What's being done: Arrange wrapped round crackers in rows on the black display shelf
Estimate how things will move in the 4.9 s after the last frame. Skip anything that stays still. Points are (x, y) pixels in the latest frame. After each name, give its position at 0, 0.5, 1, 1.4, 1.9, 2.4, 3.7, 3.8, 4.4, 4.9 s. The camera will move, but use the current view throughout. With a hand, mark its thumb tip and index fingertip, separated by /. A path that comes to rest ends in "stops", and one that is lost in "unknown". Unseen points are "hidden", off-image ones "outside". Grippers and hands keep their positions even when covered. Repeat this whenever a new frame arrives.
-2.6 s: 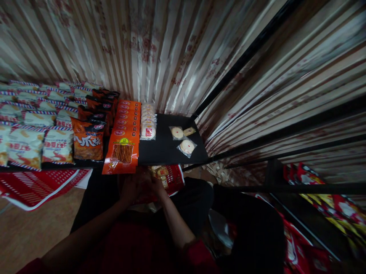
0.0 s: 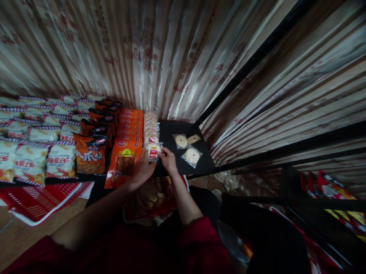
left hand: (152, 160)/(150, 149) (152, 157)/(149, 146) (152, 156)/(150, 144) (152, 156)/(150, 145) (153, 157)/(151, 145) (154, 162)/(154, 148) (153, 200)/(156, 189) (152, 200)/(155, 190) (151, 196)/(155, 187) (151, 195)/(154, 186)
right hand: (158, 153)/(158, 148) (157, 150)/(158, 144) (157, 149)/(159, 143) (157, 148)/(159, 143) (157, 148)/(159, 143) (157, 148)/(158, 143) (157, 187)/(155, 183) (155, 189)/(155, 184) unknown

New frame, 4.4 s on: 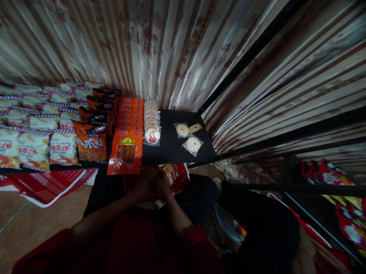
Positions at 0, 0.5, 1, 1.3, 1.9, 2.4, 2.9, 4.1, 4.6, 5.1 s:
wrapped round cracker with red label: hidden hidden hidden (158, 174) (163, 174) (160, 166) (159, 162) (156, 149) (153, 144) (153, 142)
left hand: (153, 183)/(156, 174) (152, 181)/(155, 174) (156, 178)/(160, 173) (157, 176)/(159, 174) (158, 178)/(162, 176) (156, 170)/(157, 166) (153, 168)/(155, 162) unknown

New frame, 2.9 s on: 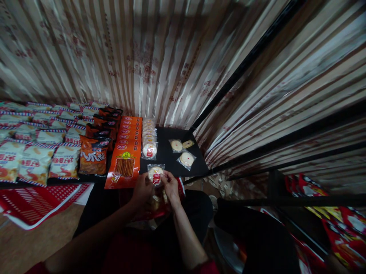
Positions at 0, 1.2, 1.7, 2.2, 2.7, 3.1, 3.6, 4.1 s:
wrapped round cracker with red label: (156, 176) (152, 163) (151, 158) (150, 156) stops
right hand: (161, 175)/(161, 173) (157, 163)/(157, 160) (156, 159)/(156, 156) stops

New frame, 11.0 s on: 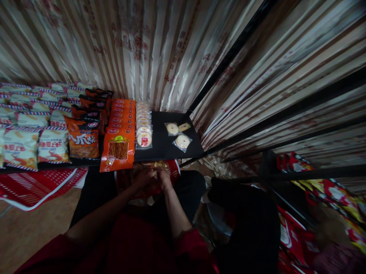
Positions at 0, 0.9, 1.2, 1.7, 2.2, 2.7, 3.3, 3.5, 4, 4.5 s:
wrapped round cracker with red label: hidden (156, 175) (158, 173) (158, 170) (157, 163) (155, 160) (150, 153) (149, 151) (148, 148) (148, 148)
right hand: (157, 169)/(155, 168) (164, 162)/(161, 165) (162, 166)/(162, 164) (162, 160)/(163, 157) (163, 160)/(161, 159) (158, 159)/(159, 158) (153, 150)/(153, 152) (152, 148)/(152, 149) (151, 145)/(151, 145) (151, 144)/(152, 144)

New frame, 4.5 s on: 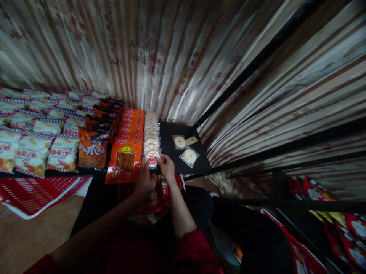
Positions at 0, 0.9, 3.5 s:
wrapped round cracker with red label: (152, 159) (152, 157) (135, 161)

